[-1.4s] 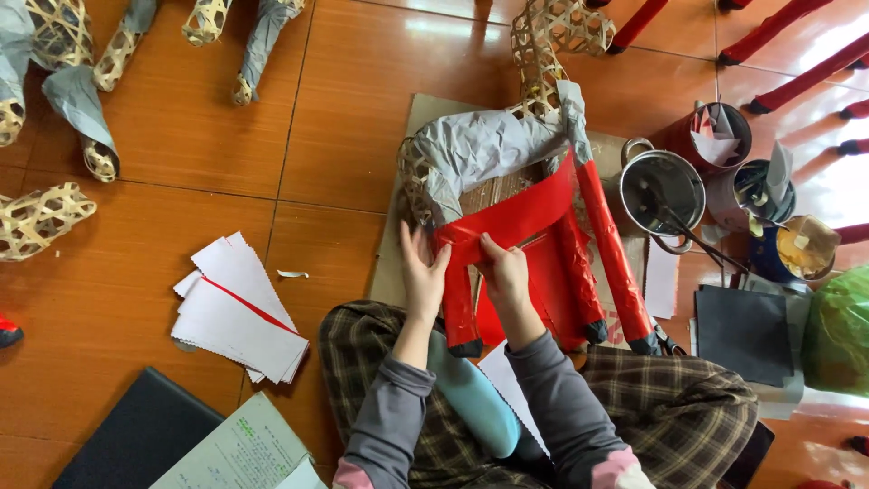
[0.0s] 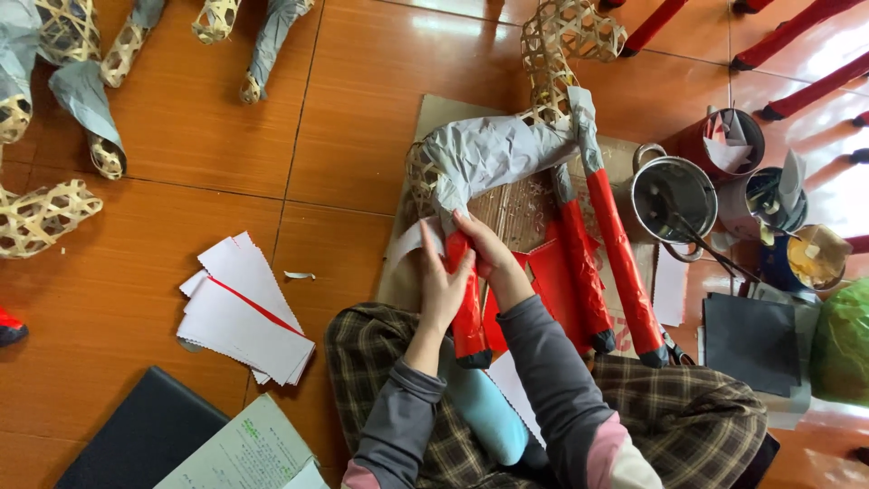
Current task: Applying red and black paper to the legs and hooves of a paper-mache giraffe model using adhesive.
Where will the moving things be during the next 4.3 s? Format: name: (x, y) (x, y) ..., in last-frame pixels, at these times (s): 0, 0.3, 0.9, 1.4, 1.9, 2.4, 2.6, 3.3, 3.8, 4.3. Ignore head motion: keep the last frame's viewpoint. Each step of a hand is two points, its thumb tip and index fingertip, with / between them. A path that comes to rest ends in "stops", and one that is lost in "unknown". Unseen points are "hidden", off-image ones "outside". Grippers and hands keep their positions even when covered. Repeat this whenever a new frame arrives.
paper-mache giraffe model with red legs: (500, 153) (501, 148) (515, 147) (536, 153) (533, 156) (513, 152) (507, 150) (508, 151) (511, 149) (516, 146)
red paper strip with white back: (432, 238) (434, 185) (452, 177) (471, 175) (451, 185) (429, 192) (427, 195) (429, 194) (449, 187) (455, 181)
thin glue brush: (706, 249) (706, 249) (706, 249) (713, 227) (712, 205) (470, 230) (488, 225) (496, 234) (681, 239) (695, 240)
left hand: (471, 246)/(424, 215) (481, 226)/(443, 190) (492, 224)/(471, 184) (488, 195)/(468, 158) (452, 186)/(449, 172) (430, 202)/(425, 197) (437, 208)/(427, 189) (437, 218)/(423, 205) (438, 216)/(426, 174) (454, 202)/(459, 180)
right hand: (451, 214)/(450, 210) (455, 214)/(452, 213) (572, 282)/(566, 259) (717, 247)/(719, 246) (716, 253)/(711, 235) (508, 255)/(496, 242) (508, 238)/(492, 224) (507, 248)/(489, 233) (689, 264)/(682, 244) (467, 307)/(475, 271)

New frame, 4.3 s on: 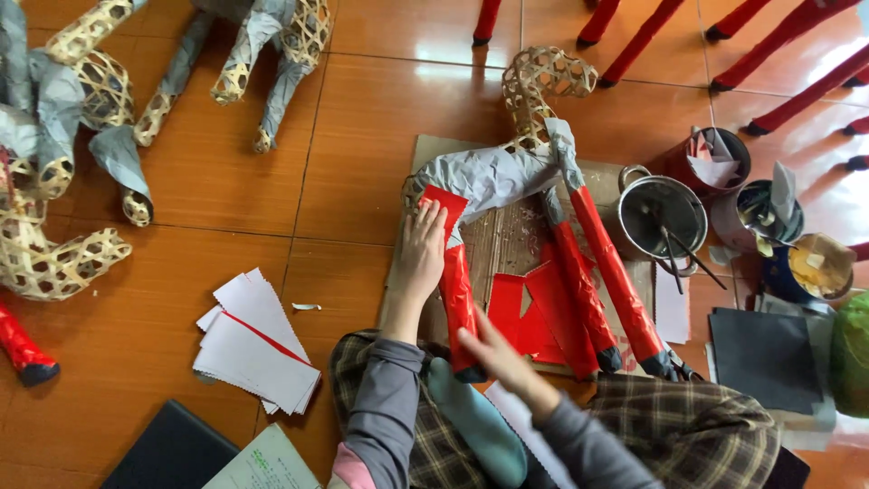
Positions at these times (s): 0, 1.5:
left hand: (443, 230)/(446, 209) (444, 205)/(433, 175)
right hand: (458, 328)/(467, 294) (457, 332)/(451, 306)

